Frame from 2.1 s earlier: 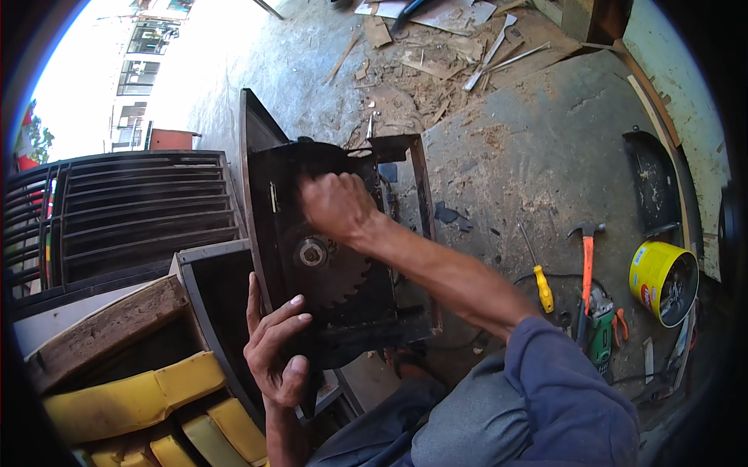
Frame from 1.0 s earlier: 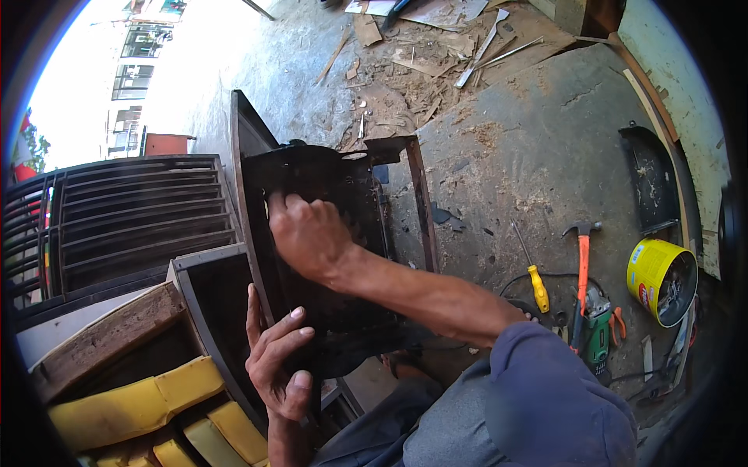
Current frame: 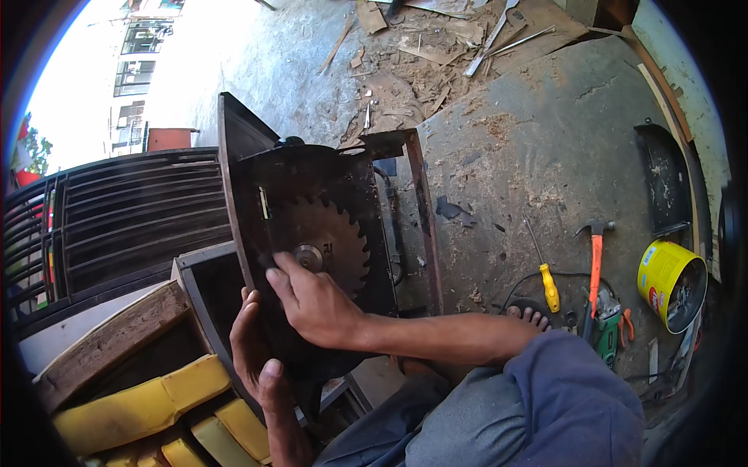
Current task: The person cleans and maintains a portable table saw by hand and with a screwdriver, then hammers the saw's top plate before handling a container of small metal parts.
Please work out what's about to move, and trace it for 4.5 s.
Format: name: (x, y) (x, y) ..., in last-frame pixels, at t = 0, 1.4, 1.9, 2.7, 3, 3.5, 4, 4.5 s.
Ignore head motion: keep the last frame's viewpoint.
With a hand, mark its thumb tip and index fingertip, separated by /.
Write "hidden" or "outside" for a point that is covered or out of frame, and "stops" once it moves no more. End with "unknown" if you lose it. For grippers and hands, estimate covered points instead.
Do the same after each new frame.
black-handled screwdriver: (268, 260) (290, 203) (319, 320) (307, 324) (309, 331) (309, 314) (317, 305) (324, 316)
left hand: (279, 361)/(247, 296) (294, 369)/(269, 308) (278, 371)/(257, 305) (261, 372)/(245, 308) (260, 369)/(246, 306) (259, 370)/(249, 310) (259, 371)/(250, 311) (249, 368)/(239, 309)
right hand: (271, 250)/(274, 248) (295, 209)/(308, 204) (338, 337)/(344, 327) (300, 347)/(306, 334) (297, 345)/(303, 337) (292, 326)/(299, 326) (302, 323)/(308, 329) (305, 328)/(312, 327)

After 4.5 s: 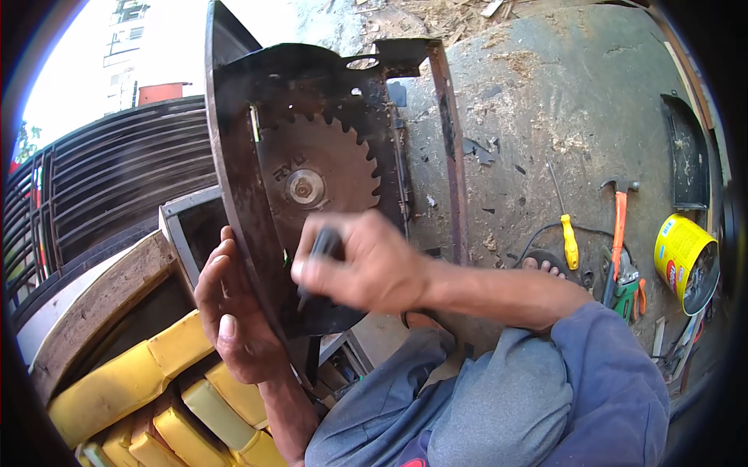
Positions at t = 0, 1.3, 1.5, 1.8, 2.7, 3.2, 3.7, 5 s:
black-handled screwdriver: (318, 257) (311, 258) (309, 258) (308, 263) (322, 289) (319, 281) (324, 276) (426, 114)
left hand: (225, 327)/(214, 253) (240, 332)/(238, 257) (242, 335)/(243, 259) (244, 333)/(247, 260) unknown
right hand: (294, 272)/(304, 271) (297, 275)/(305, 263) (297, 274)/(306, 261) (296, 279)/(297, 261) (312, 299)/(307, 278) (307, 293)/(312, 278) (326, 285)/(328, 270) (413, 121)/(416, 122)

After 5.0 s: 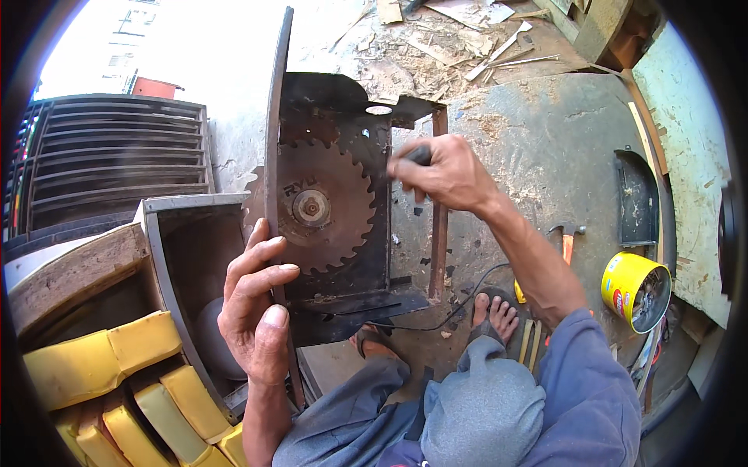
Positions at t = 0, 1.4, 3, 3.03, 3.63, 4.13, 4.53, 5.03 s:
black-handled screwdriver: (409, 160) (427, 109) (416, 152) (416, 148) (421, 155) (426, 196) (426, 125) (421, 178)
left hand: (278, 314)/(291, 270) (288, 316)/(307, 278) (295, 310)/(311, 274) (296, 310)/(312, 274) (295, 307)/(313, 275) (327, 296)/(345, 273) (327, 286)/(359, 265) (326, 294)/(365, 273)
right hand: (399, 164)/(399, 166) (418, 109)/(420, 115) (412, 164)/(405, 157) (412, 153)/(405, 147) (417, 153)/(417, 155) (419, 215)/(428, 211) (421, 121)/(420, 124) (412, 173)/(417, 170)

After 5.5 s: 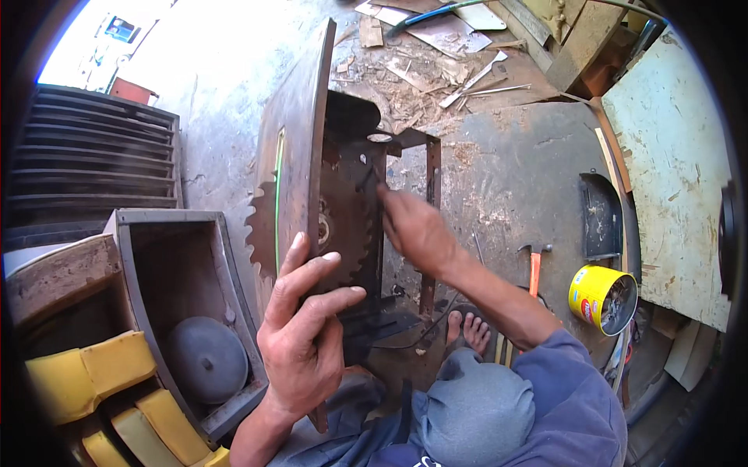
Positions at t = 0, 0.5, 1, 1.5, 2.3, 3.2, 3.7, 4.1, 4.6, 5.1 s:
black-handled screwdriver: (379, 181) (370, 191) (456, 182) (433, 231) (415, 207) (446, 218) (436, 202) (440, 211) (439, 165) (460, 195)
left hand: (318, 312)/(355, 294) (314, 316)/(346, 297) (314, 309)/(349, 293) (307, 302)/(337, 278) (264, 300)/(291, 267) (300, 299)/(327, 278) (298, 297)/(315, 279) (304, 298)/(321, 283) (308, 301)/(325, 284) (306, 305)/(338, 288)
right hand: (389, 212)/(384, 186) (389, 214)/(379, 194) (453, 183)/(459, 190) (435, 249)/(433, 240) (424, 228)/(417, 208) (448, 233)/(441, 208) (444, 220)/(433, 192) (447, 230)/(439, 200) (447, 184)/(439, 164) (458, 205)/(462, 203)

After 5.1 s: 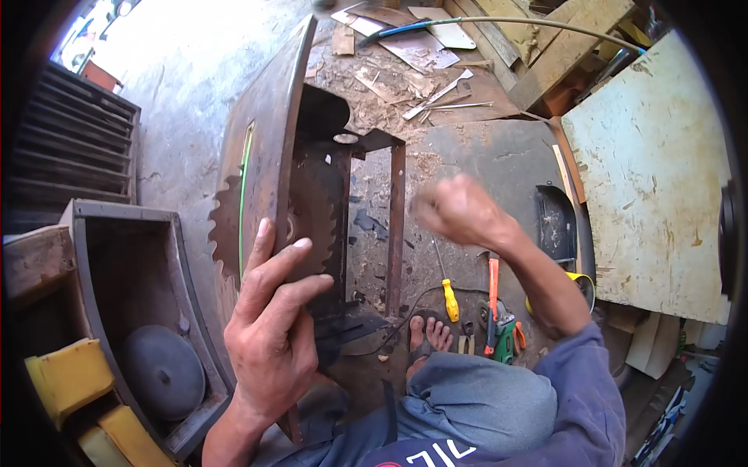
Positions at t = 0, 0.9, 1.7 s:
black-handled screwdriver: (425, 203) (298, 159) (272, 161)
left hand: (284, 306)/(320, 287) (226, 308)/(257, 273) (227, 308)/(256, 274)
right hand: (424, 212)/(427, 211) (305, 175)/(305, 159) (273, 175)/(278, 163)

